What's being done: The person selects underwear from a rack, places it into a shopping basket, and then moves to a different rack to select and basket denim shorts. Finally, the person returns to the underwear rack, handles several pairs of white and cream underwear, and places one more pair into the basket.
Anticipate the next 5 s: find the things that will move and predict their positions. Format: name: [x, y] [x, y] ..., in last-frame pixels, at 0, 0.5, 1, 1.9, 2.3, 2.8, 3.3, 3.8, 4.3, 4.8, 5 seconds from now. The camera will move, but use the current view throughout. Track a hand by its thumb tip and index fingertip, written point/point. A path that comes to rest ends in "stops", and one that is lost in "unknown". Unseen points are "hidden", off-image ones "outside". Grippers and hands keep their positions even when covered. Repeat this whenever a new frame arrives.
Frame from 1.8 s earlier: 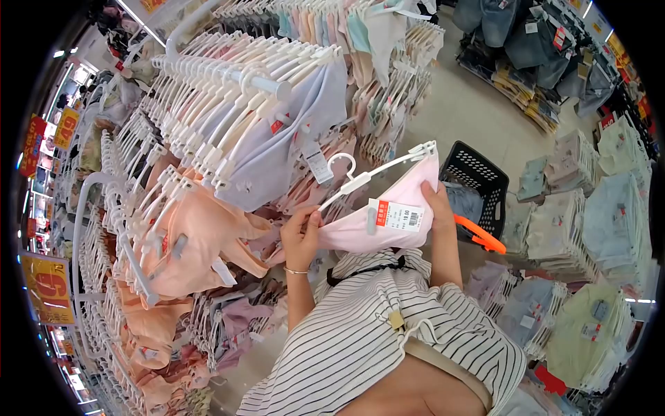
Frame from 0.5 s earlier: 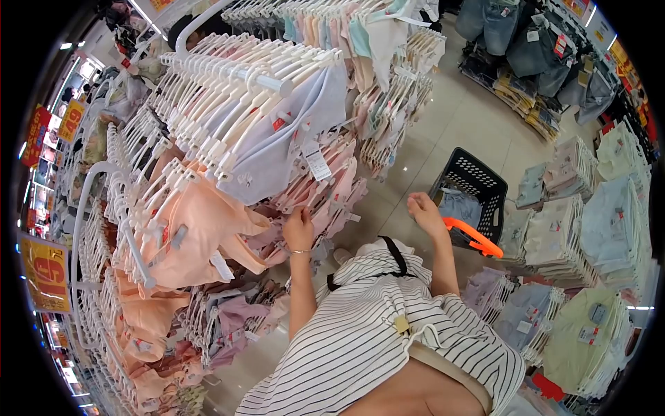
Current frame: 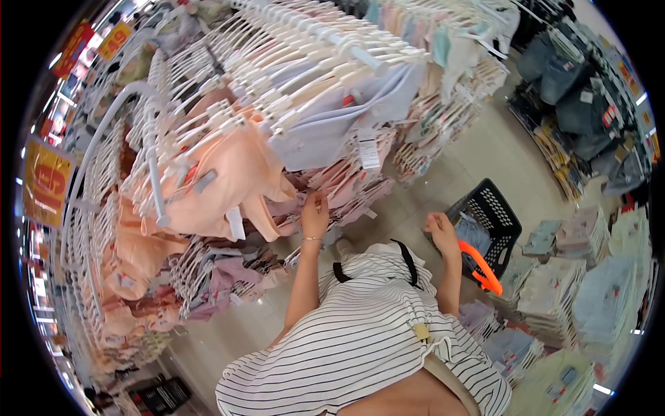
peach underwear on white hanger: [220, 185] [220, 185] [220, 185] [229, 198] [230, 198] [233, 195] [233, 194] [233, 201] [234, 184] stops
left hand: [324, 197]/[321, 193] [255, 217]/[252, 214] [262, 222]/[259, 221] [251, 229]/[246, 222] [256, 230]/[249, 224] [254, 231]/[246, 221] [256, 229]/[239, 213] [270, 241]/[255, 220] [275, 241]/[267, 233] [275, 236]/[266, 234] [280, 239]/[277, 243]
right hand: [428, 218]/[429, 214] [353, 214]/[351, 204] [274, 207]/[273, 179] [273, 227]/[273, 226] [275, 225]/[268, 200] [291, 239]/[277, 205] [324, 243]/[301, 214] [283, 218]/[277, 207] [289, 205]/[285, 192] [340, 207]/[339, 201] [405, 210]/[412, 206]

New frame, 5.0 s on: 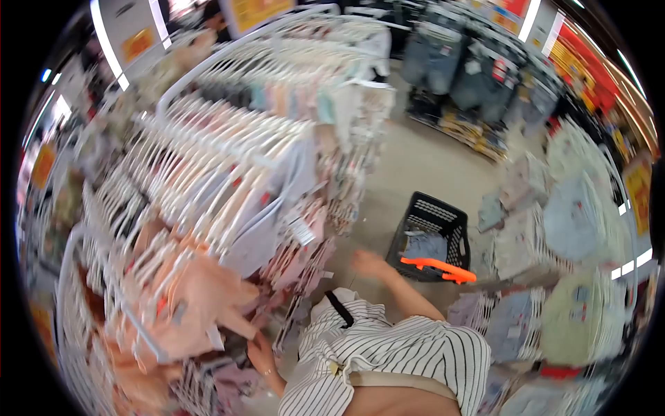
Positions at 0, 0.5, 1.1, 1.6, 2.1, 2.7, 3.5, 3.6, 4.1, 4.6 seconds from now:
black shopping basket with orange handle: [430, 237] [440, 242] [441, 249] [447, 249] [452, 236] [450, 215] [455, 186] [456, 182] [460, 169] [469, 158]
left hand: [260, 333]/[259, 338] [291, 324]/[276, 332] [421, 323]/[414, 314] [450, 289]/[444, 281] [459, 273]/[456, 265] [461, 244]/[456, 242] [468, 204]/[465, 203] [472, 196]/[469, 195] [461, 177]/[459, 174] [463, 153]/[462, 152]
right hand: [353, 261]/[357, 254] [428, 258]/[437, 262] [445, 290]/[453, 281] [458, 290]/[456, 285] [459, 274]/[459, 272] [460, 251]/[458, 251] [470, 209]/[468, 209] [470, 203]/[468, 203] [469, 177]/[467, 180] [470, 152]/[469, 155]

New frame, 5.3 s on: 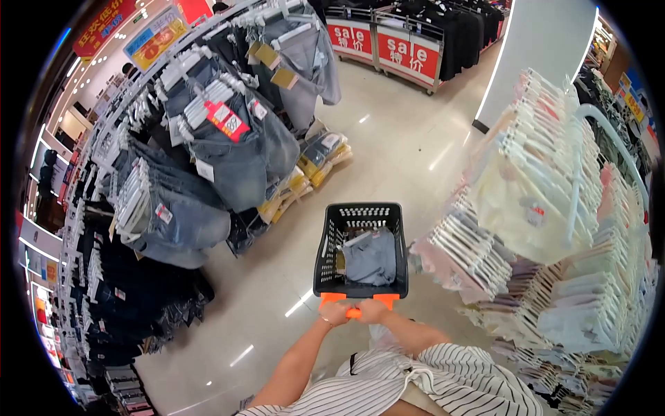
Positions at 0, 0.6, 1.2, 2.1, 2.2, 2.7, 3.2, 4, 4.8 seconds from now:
black shopping basket with orange handle: [362, 251] [377, 195] [404, 159] [447, 120] [450, 114] [469, 96] [496, 103] [524, 133] [540, 139]
left hand: [351, 314]/[350, 309] [343, 251]/[341, 247] [362, 193]/[362, 189] [420, 145]/[420, 141] [425, 138]/[425, 134] [442, 106]/[442, 103] [461, 92]/[463, 91] [495, 100]/[497, 101] [512, 116]/[515, 118]
right hand: [358, 318]/[359, 313] [348, 255]/[351, 253] [365, 195]/[370, 196] [427, 144]/[430, 146] [431, 137]/[434, 139] [444, 105]/[448, 109] [463, 88]/[463, 93] [494, 99]/[494, 103] [512, 115]/[512, 120]

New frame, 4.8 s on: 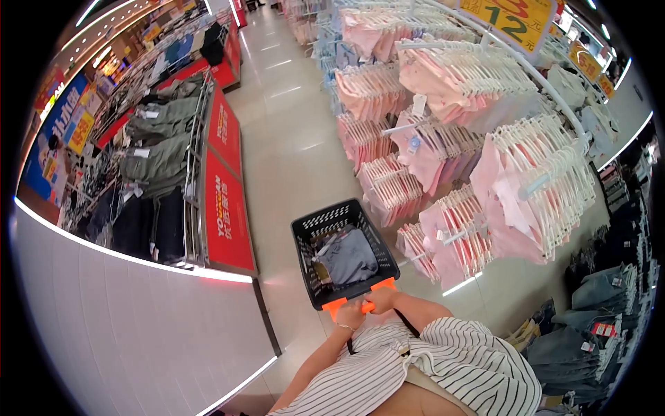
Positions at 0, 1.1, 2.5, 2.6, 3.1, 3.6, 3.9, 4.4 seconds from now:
black shopping basket with orange handle: [342, 254] [322, 196] [314, 161] [315, 164] [312, 161] stops
left hand: [363, 310]/[358, 305] [328, 247]/[322, 245] [310, 208]/[306, 205] [316, 215]/[310, 212] [315, 205]/[309, 203] [313, 199]/[306, 198] stops
right hand: [371, 311]/[372, 304] [336, 245]/[335, 238] [318, 206]/[317, 202] [324, 212]/[322, 207] [323, 204]/[321, 200] [320, 196]/[318, 192] stops

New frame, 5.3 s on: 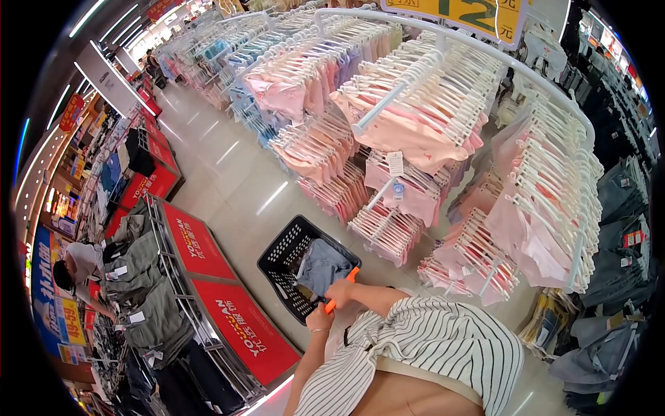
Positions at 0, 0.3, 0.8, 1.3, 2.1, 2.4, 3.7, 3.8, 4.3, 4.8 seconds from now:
black shopping basket with orange handle: [309, 268] [308, 268] [308, 268] [306, 267] [303, 265] [303, 265] [296, 250] [294, 250] [282, 259] [298, 295]
left hand: [330, 308]/[324, 308] [330, 308]/[324, 308] [330, 307]/[323, 309] [329, 307]/[323, 309] [328, 306]/[322, 308] [327, 306]/[321, 308] [311, 298]/[306, 298] [308, 296]/[303, 297] [294, 307]/[289, 301] [284, 342]/[281, 336]
right hand: [339, 305]/[335, 300] [338, 305]/[335, 300] [337, 305]/[334, 299] [337, 304]/[333, 299] [335, 304]/[332, 298] [334, 303]/[330, 297] [319, 298]/[316, 294] [316, 298]/[314, 293] [301, 306]/[306, 302] [289, 348]/[294, 343]

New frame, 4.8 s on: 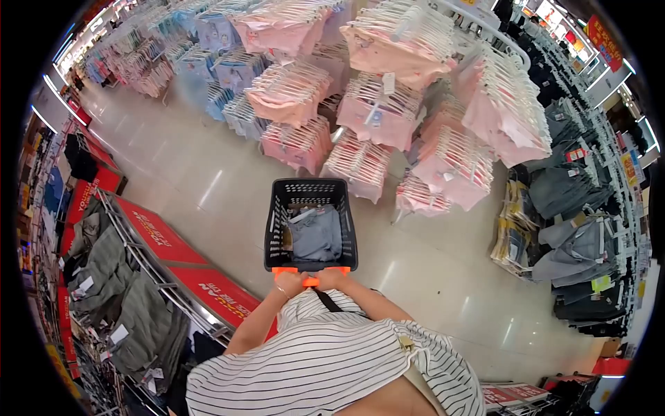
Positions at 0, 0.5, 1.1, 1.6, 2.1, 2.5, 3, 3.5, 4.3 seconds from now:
black shopping basket with orange handle: [310, 225] [327, 235] [317, 210] [319, 207] [334, 226] [366, 246] [403, 261] [422, 257] [450, 253]
left hand: [307, 283]/[302, 277] [327, 293]/[322, 287] [305, 264]/[301, 257] [308, 263]/[303, 252] [321, 272]/[319, 270] [345, 285]/[346, 279] [370, 289]/[374, 283] [386, 283]/[388, 278] [408, 267]/[411, 261]
right hand: [315, 287]/[317, 282] [336, 294]/[337, 289] [313, 266]/[317, 262] [315, 262]/[319, 258] [333, 283]/[336, 278] [346, 293]/[355, 292] [370, 300]/[374, 299] [390, 291]/[394, 290] [415, 273]/[416, 273]

